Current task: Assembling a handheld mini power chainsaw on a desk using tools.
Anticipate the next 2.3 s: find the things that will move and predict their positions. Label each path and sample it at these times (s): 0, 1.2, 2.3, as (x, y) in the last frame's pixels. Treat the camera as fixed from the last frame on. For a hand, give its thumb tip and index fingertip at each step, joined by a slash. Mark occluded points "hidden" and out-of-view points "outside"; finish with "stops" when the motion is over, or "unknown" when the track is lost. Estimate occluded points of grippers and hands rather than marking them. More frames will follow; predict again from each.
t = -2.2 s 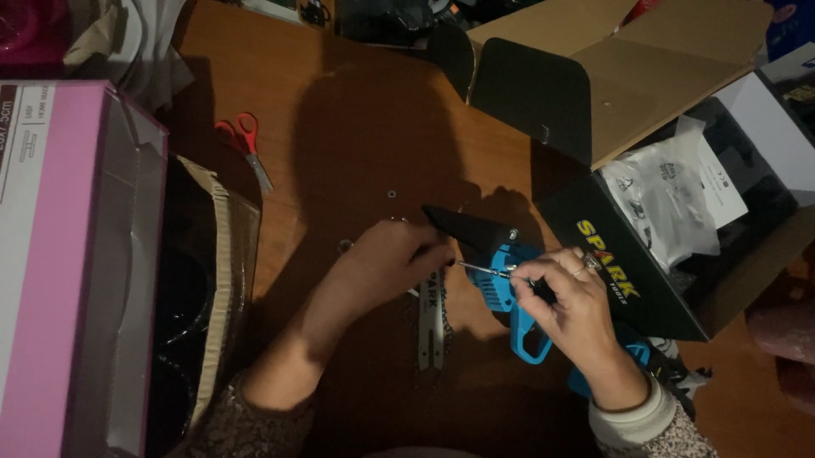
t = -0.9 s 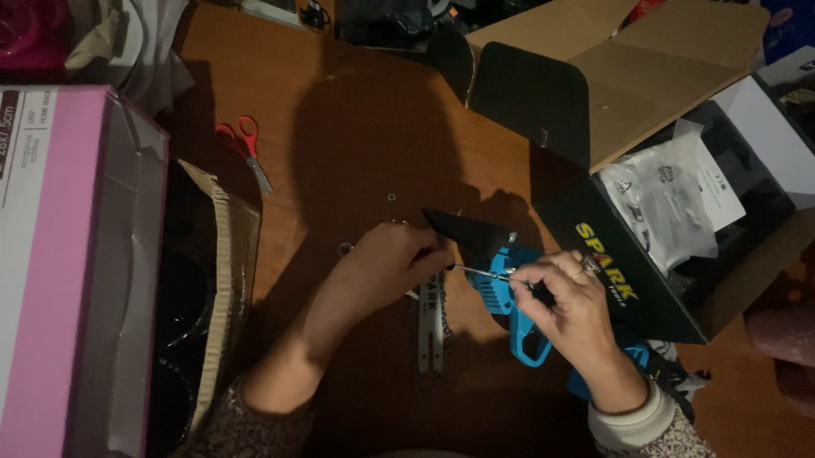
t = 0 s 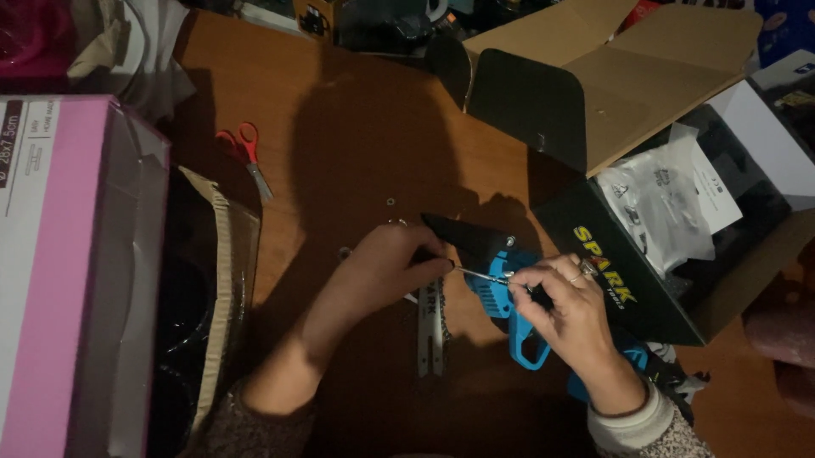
left hand: (449, 265)/(444, 256) (449, 255)/(437, 266) (443, 262)/(429, 270)

